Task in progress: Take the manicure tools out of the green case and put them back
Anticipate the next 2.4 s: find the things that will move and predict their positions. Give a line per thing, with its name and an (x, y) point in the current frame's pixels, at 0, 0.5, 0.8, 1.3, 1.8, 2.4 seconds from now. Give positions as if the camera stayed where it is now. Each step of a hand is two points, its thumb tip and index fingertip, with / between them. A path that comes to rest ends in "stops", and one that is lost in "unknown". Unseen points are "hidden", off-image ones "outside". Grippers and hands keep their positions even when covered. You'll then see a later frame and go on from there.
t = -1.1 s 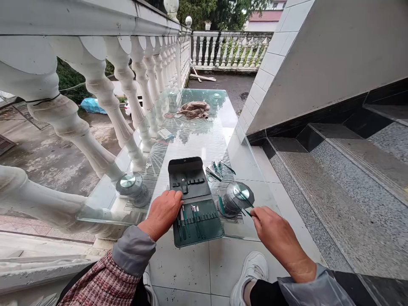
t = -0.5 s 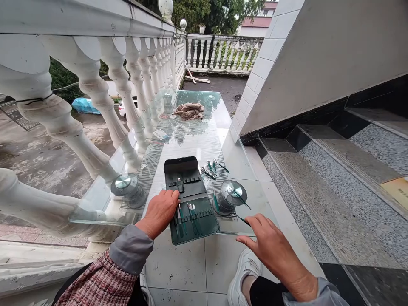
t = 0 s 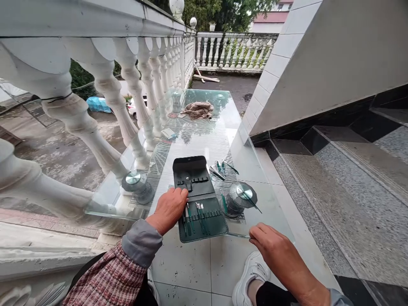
thin green manicure tool: (245, 237) (222, 202) (204, 197) (206, 205) stops
right hand: (255, 238)/(257, 247) (222, 206)/(218, 197) (206, 199)/(206, 201) (206, 198)/(202, 187) stops

